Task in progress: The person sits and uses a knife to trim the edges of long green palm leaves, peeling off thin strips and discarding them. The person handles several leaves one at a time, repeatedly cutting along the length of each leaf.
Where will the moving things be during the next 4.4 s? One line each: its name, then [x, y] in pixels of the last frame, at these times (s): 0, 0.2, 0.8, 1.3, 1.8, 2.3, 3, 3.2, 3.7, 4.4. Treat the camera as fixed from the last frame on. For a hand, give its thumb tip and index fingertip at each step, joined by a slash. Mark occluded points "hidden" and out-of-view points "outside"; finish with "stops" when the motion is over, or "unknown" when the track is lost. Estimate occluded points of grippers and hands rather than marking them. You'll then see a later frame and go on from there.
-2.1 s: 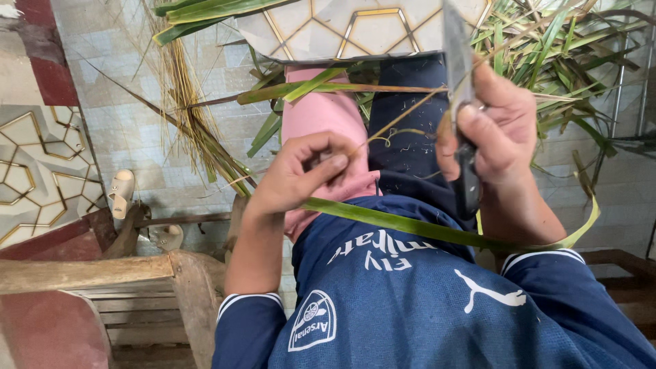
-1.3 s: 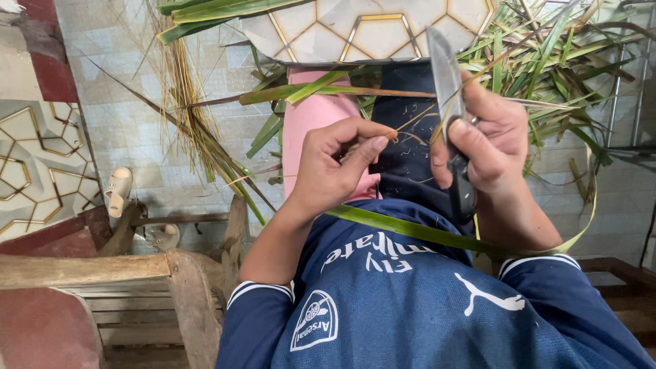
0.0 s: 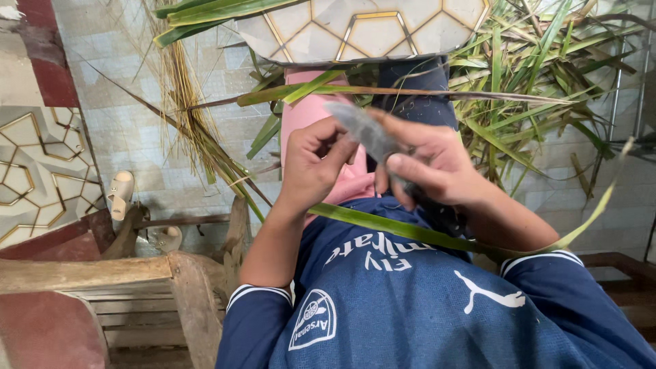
black-handled knife: [397, 159] [421, 137] [529, 98] [437, 100] [627, 87] [416, 107] [473, 73] [454, 87] [407, 141] [423, 127]
thin palm leaf midrib: [380, 123] [383, 124] [334, 130] [402, 123] hidden hidden hidden hidden hidden hidden
green palm leaf with yellow midrib: hidden hidden hidden hidden hidden [294, 79] [420, 78] [424, 70] [406, 68] [412, 72]
left hand: [360, 132]/[365, 142] [366, 131]/[374, 129] [313, 143]/[316, 138] [376, 138]/[382, 126] [264, 109]/[268, 106] [183, 101]/[190, 97] [375, 117]/[374, 100] [391, 119]/[394, 110] [380, 116]/[386, 128] [383, 127]/[396, 128]
right hand: [390, 164]/[369, 112] [418, 130]/[415, 79] [534, 73]/outside [410, 110]/[409, 128] outside/[653, 69] [404, 102]/[385, 103] [442, 49]/[443, 71] [444, 75]/[422, 40] [399, 135]/[386, 83] [418, 118]/[405, 75]

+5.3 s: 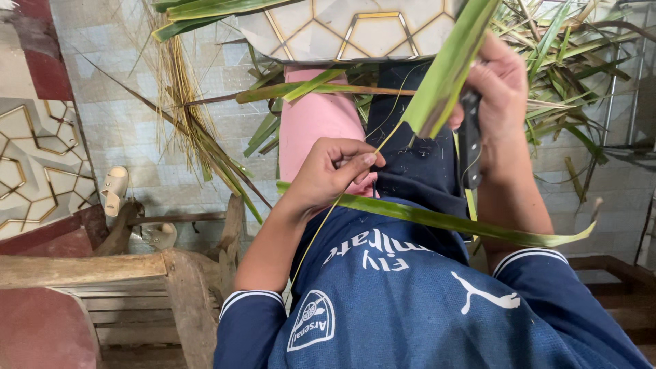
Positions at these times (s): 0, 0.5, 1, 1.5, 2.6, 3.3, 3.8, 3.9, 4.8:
black-handled knife: [469, 108] [460, 99] [478, 92] [439, 128] [524, 86] [542, 87] [427, 156] [425, 156] [470, 113]
green palm leaf with yellow midrib: [436, 97] [428, 88] [435, 94] [423, 115] [424, 136] [436, 124] [432, 97] [432, 98] [425, 117]
left hand: [376, 157]/[383, 167] [381, 163]/[388, 170] [370, 185]/[380, 182] [376, 185]/[387, 174] [392, 177]/[400, 177] [391, 180]/[392, 176] [398, 147]/[399, 149] [397, 148]/[399, 146] [385, 181]/[382, 159]
right hand: [458, 66]/[446, 40] [447, 76]/[439, 42] [467, 58]/[462, 19] [429, 123]/[426, 75] [540, 58]/[537, 6] [545, 35]/[528, 57] [421, 154]/[400, 114] [424, 152]/[403, 110] [462, 104]/[450, 99]

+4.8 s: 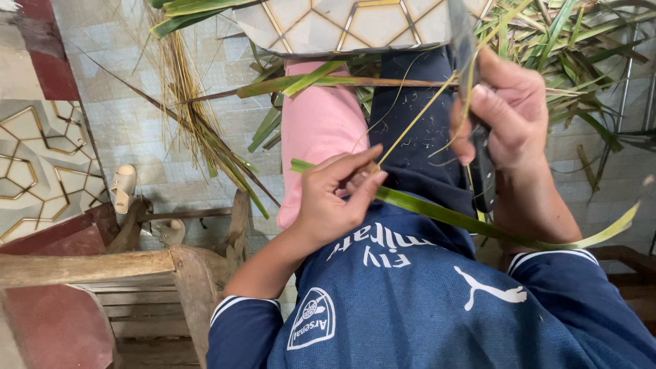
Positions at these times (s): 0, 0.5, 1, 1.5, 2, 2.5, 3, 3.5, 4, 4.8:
black-handled knife: [472, 103] [476, 105] [482, 96] [479, 95] [471, 121] [437, 142] [445, 131] [464, 122] [520, 90] [384, 135]
green palm leaf with yellow midrib: [425, 109] [425, 110] [425, 112] [405, 87] [418, 105] [431, 89] [418, 115] [424, 114] [428, 123] [170, 120]
left hand: [385, 175]/[382, 152] [382, 171]/[385, 154] [381, 171]/[385, 161] [374, 155]/[380, 144] [388, 151]/[390, 146] [384, 149]/[390, 152] [395, 157]/[398, 137] [381, 170]/[386, 162] [369, 186]/[378, 174] [281, 113]/[303, 109]
right hand: [463, 94]/[451, 89] [474, 85]/[458, 37] [476, 74]/[463, 29] [474, 76]/[449, 42] [458, 96]/[435, 81] [431, 136]/[412, 92] [444, 123]/[437, 80] [457, 111]/[432, 76] [511, 62]/[504, 14] [361, 131]/[369, 85]

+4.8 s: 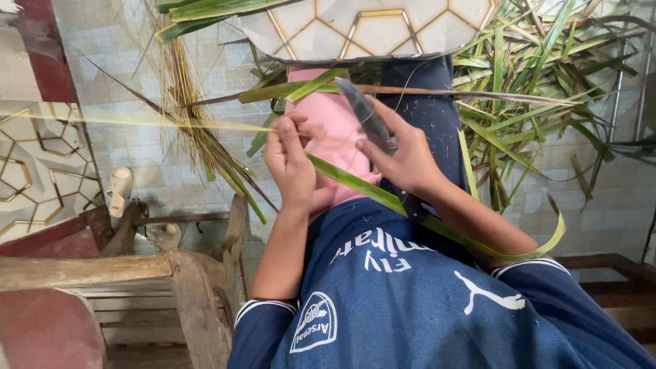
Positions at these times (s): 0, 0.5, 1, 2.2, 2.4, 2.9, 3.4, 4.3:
black-handled knife: [385, 141] [468, 123] [491, 134] [483, 129] [496, 119] [480, 94] [426, 90] [405, 157]
green palm leaf with yellow midrib: [174, 123] [117, 73] hidden hidden hidden hidden hidden hidden
long green leaf strip: [430, 223] [430, 223] [463, 215] hidden hidden hidden hidden hidden
green and brown palm leaf: hidden hidden hidden [233, 21] [337, 22] [360, 23] [398, 71] [399, 87]
dark green palm leaf: hidden hidden [209, 19] [217, 40] [262, 64] [268, 75] [307, 66] [307, 66]
left hand: [285, 118]/[306, 115] [161, 140]/[150, 138] [367, 183]/[364, 158] [311, 19]/outside [326, 34]/[326, 8] [340, 41]/[342, 49] [380, 113]/[376, 64] [375, 126]/[379, 112]
right hand: [363, 138]/[372, 92] [460, 104]/[478, 77] [488, 119]/[502, 103] [477, 117]/[479, 106] [492, 106]/[503, 78] [482, 85]/[475, 56] [419, 79]/[424, 65] [400, 153]/[394, 101]

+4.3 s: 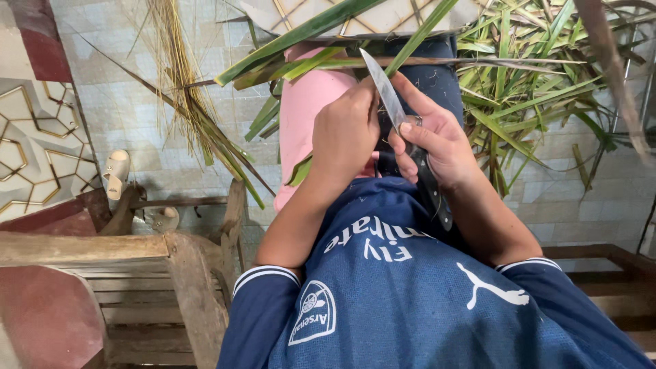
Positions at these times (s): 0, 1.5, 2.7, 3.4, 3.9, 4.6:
black-handled knife: [406, 133] [416, 97] [436, 129] [421, 102] [432, 110] [436, 115]
green and brown palm leaf: [402, 57] [409, 48] [377, 37] [410, 70] [410, 68] [399, 69]
left hand: [375, 100]/[380, 86] [365, 95]/[384, 63] [354, 72]/[371, 44] [376, 111]/[386, 93] [373, 116]/[382, 99] [354, 129]/[359, 125]
right hand: [401, 127]/[396, 73] [421, 101]/[409, 61] [426, 118]/[417, 69] [412, 83]/[401, 52] [419, 89]/[404, 55] [427, 95]/[415, 50]

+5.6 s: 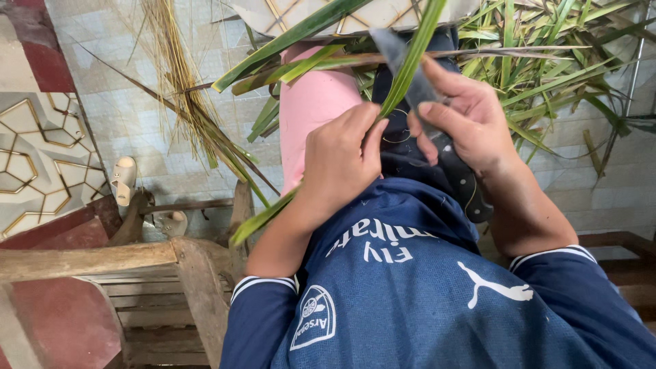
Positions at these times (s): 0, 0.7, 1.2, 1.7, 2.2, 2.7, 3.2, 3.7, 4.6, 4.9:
black-handled knife: [432, 121] [421, 123] [448, 104] [424, 126] [418, 127] [434, 118] [463, 92] [504, 76] [432, 82] [447, 61]
green and brown palm leaf: [405, 74] [409, 69] [418, 77] [416, 75] [411, 72] [422, 75] [434, 78] [429, 72] [404, 54] [256, 68]
left hand: [381, 125]/[376, 125] [389, 115]/[393, 114] [378, 152]/[380, 142] [384, 139]/[386, 143] [381, 136]/[384, 125] [385, 149]/[380, 125] [361, 160]/[363, 148] [338, 150]/[342, 150] [350, 117]/[357, 115] [267, 91]/[275, 83]
right hand: [423, 105]/[411, 56] [410, 123]/[412, 70] [437, 105]/[447, 47] [422, 130]/[428, 79] [415, 132]/[418, 82] [426, 117]/[425, 63] [455, 100]/[477, 41] [498, 69]/[501, 15] [405, 89]/[402, 62] [436, 35]/[433, 46]

